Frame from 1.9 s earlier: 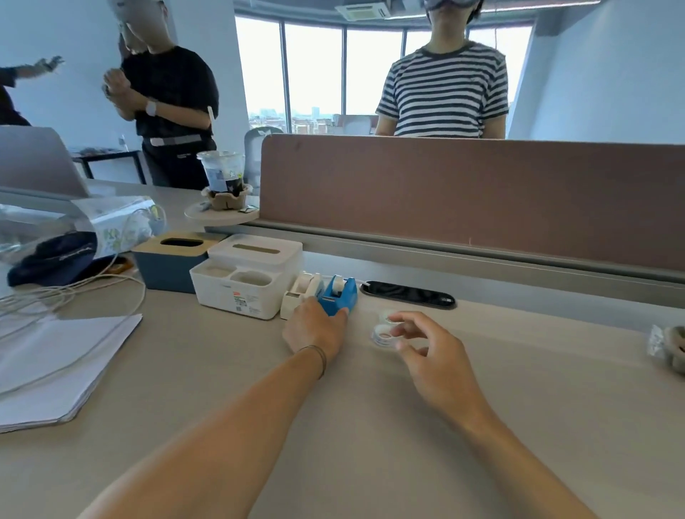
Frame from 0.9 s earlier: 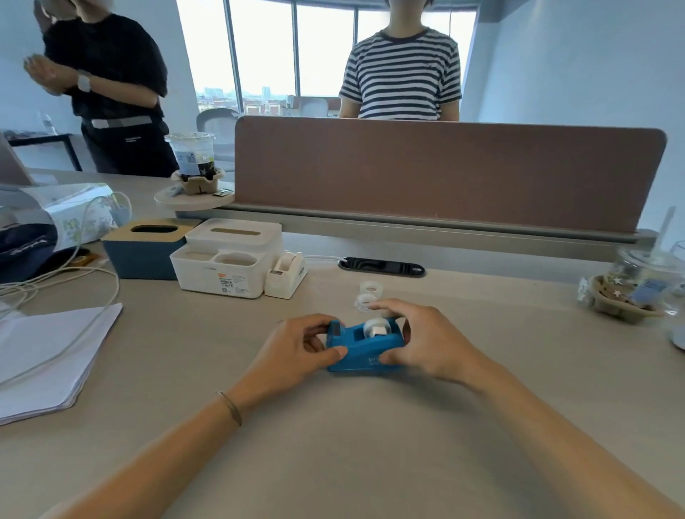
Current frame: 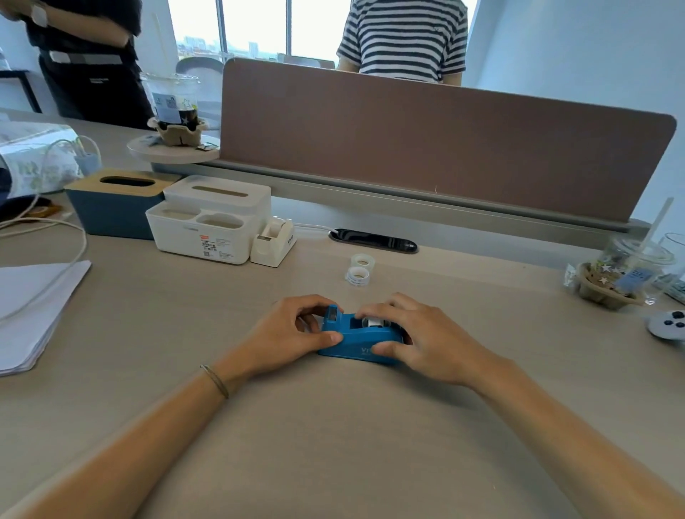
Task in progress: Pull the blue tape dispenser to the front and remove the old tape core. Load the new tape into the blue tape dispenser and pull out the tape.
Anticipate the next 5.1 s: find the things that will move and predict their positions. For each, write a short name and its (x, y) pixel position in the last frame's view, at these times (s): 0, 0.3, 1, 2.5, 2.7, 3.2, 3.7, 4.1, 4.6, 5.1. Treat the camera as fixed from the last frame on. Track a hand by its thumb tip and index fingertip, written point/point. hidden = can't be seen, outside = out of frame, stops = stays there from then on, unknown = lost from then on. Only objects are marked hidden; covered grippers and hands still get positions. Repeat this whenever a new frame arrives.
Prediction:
thin white empty tape core: (374, 321) (374, 320) (375, 316) (322, 266) (327, 269) stops
clear tape roll with printed core: (358, 276) (358, 276) (358, 276) (358, 276) (358, 276) (360, 274) (353, 245) (356, 244) (354, 241) (365, 239)
small white plastic spindle: (375, 324) (375, 324) (376, 323) (371, 240) (373, 245) (380, 247) (367, 233) stops
left hand: (340, 334)/(343, 314) (340, 332)/(342, 310) (342, 331)/(343, 309) (328, 268)/(324, 269) (337, 267)/(327, 270) (374, 278)/(369, 255) (345, 231)/(359, 236) (349, 227)/(361, 239) (354, 230)/(354, 230) (369, 244)/(364, 217)
right hand: (372, 346)/(354, 312) (372, 346)/(354, 316) (383, 313)/(366, 314) (373, 245)/(371, 239) (377, 246)/(373, 242) (381, 246)/(380, 241) (368, 238)/(366, 228) (361, 237)/(359, 229) (369, 239)/(360, 224) (361, 240)/(366, 220)

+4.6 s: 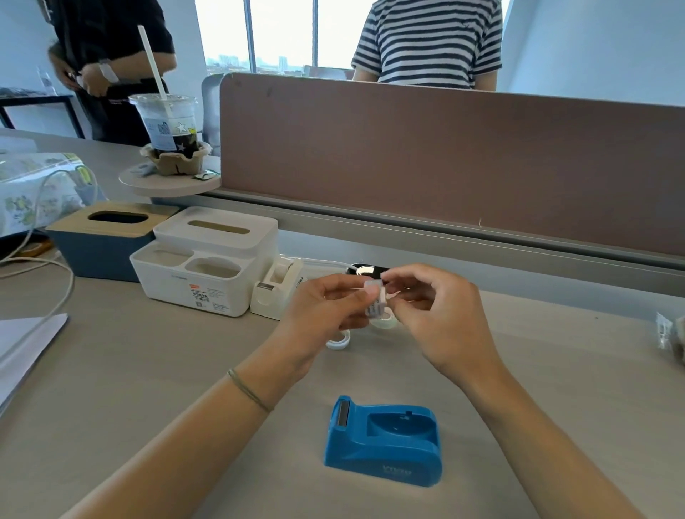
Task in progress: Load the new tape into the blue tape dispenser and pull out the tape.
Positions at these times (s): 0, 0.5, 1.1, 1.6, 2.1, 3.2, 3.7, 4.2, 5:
clear tape roll with printed core: (374, 299) (387, 298) (390, 300) (414, 381) (414, 421) (403, 426) (399, 425) stops
small white plastic spindle: (382, 296) (387, 299) (390, 302) (411, 387) (411, 428) (401, 431) stops
left hand: (374, 288)/(374, 283) (393, 309)/(387, 269) (363, 294)/(372, 321) (376, 364)/(374, 387) (374, 392)/(371, 410) (347, 383)/(345, 403) (327, 394)/(322, 409) (321, 405)/(312, 417) (334, 413)/(343, 382)
right hand: (393, 299)/(381, 280) (382, 301)/(390, 273) (385, 310)/(386, 280) (401, 393)/(397, 355) (404, 431)/(398, 398) (406, 388)/(392, 397) (387, 392)/(377, 401) (387, 393)/(373, 401) (384, 457)/(384, 402)

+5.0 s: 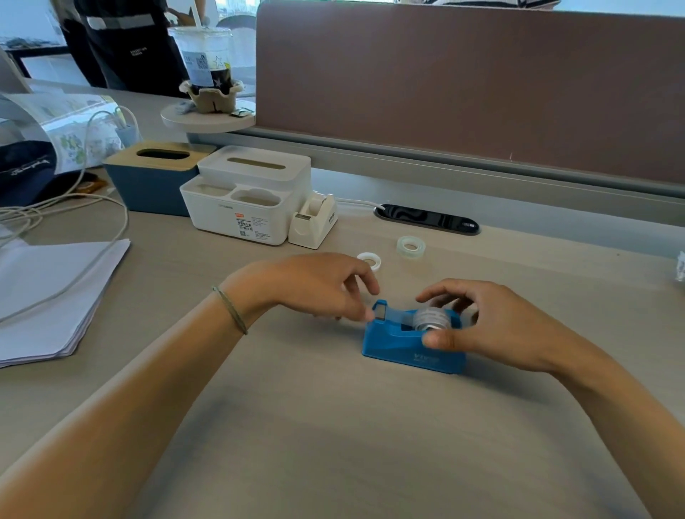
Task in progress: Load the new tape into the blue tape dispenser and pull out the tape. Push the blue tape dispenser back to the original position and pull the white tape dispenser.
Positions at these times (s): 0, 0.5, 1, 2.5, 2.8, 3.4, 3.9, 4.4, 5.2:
blue tape dispenser: (412, 341) (425, 321) (576, 264) (623, 262) stops
white tape dispenser: (314, 222) (314, 222) (314, 222) (314, 222) (314, 222) (317, 215) (326, 219) (396, 255) (454, 332)
wide white empty tape core: (315, 207) (315, 207) (315, 207) (315, 207) (316, 206) (318, 206) (326, 208) (405, 232) (472, 310)
clear tape roll with printed core: (431, 319) (450, 303) (609, 250) (646, 245) stops
small white plastic spindle: (430, 327) (444, 310) (599, 258) hidden hidden hidden hidden hidden hidden
left hand: (373, 313)/(379, 293) (399, 313)/(405, 287) (557, 256)/(555, 233) (450, 231)/(447, 202) (341, 236)/(331, 214) (329, 227)/(304, 222) (325, 227)/(311, 222) (368, 262)/(366, 237) (432, 331)/(439, 296)
right hand: (418, 340)/(416, 307) (442, 352)/(439, 307) (591, 288)/(597, 249) (479, 240)/(469, 209) (412, 239)/(395, 214) (402, 241)/(378, 219) (413, 251)/(389, 235) (430, 265)/(423, 210) (468, 325)/(458, 300)

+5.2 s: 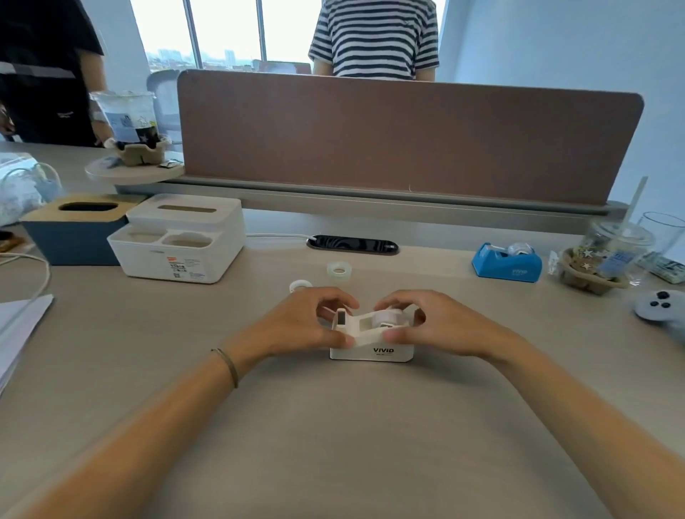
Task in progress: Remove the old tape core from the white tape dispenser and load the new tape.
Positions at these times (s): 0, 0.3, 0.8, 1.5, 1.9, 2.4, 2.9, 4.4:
wide white empty tape core: (389, 318) (387, 315) (383, 310) (379, 303) (335, 276) (319, 251) (315, 264) (302, 309)
small white plastic spindle: (387, 324) (386, 321) (385, 315) (382, 307) (339, 281) (325, 256) (326, 263) (370, 252)
left hand: (354, 341)/(359, 309) (368, 342)/(372, 314) (368, 342)/(370, 313) (373, 335)/(371, 306) (339, 261)/(344, 269) (315, 241)/(324, 256) (318, 252)/(323, 268) (348, 262)/(343, 249)
right hand: (382, 331)/(374, 311) (368, 314)/(370, 316) (373, 317)/(379, 307) (377, 297)/(365, 295) (338, 266)/(331, 261) (315, 263)/(325, 250) (325, 269)/(324, 261) (370, 256)/(366, 250)

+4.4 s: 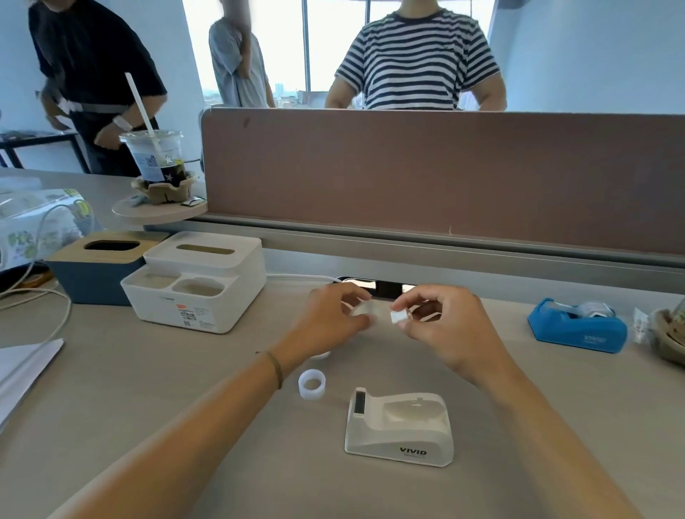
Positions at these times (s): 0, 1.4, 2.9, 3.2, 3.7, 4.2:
pale yellowish tape roll: (363, 310) (360, 326) (364, 320) (360, 312) (369, 307) (369, 315)
small white plastic spindle: (399, 316) (369, 321) (369, 316) (366, 311) (370, 308) (369, 316)
left hand: (374, 319)/(369, 301) (353, 306)/(374, 329) (352, 311)/(374, 327) (347, 307)/(369, 319) (353, 307)/(376, 311) (368, 321)/(374, 310)
right hand: (398, 319)/(394, 313) (371, 326)/(365, 318) (361, 318)/(372, 316) (363, 308)/(369, 310) (361, 313)/(377, 287) (358, 327)/(360, 302)

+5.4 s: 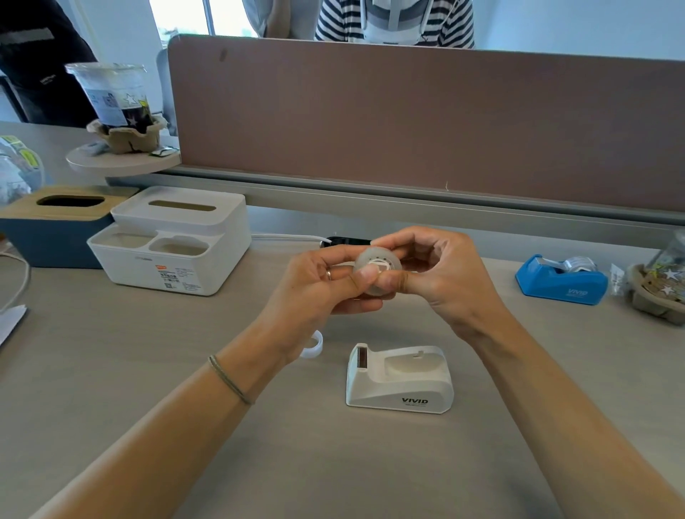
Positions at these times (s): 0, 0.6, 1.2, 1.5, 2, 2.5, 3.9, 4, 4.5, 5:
pale yellowish tape roll: (378, 270) (362, 255) (367, 259) (375, 257) (375, 269) (423, 341) (416, 358) (413, 357) stops
small white plastic spindle: (379, 266) (361, 255) (368, 260) (374, 261) (374, 276) (425, 344) (420, 365) stops
left hand: (372, 267)/(384, 254) (357, 259)/(363, 248) (372, 271)/(362, 248) (349, 247)/(357, 241) (343, 259)/(345, 285) (383, 310)/(382, 334) (392, 335)/(392, 358) (393, 335)/(393, 358) (359, 332)/(358, 353) (340, 348)/(339, 368)
right hand: (374, 281)/(375, 248) (380, 254)/(368, 256) (362, 267)/(360, 252) (368, 265)/(371, 259) (367, 282)/(362, 266) (410, 350)/(409, 327) (426, 349)/(420, 343) (425, 352)/(418, 346) (409, 334)/(399, 338) (405, 337)/(396, 343)

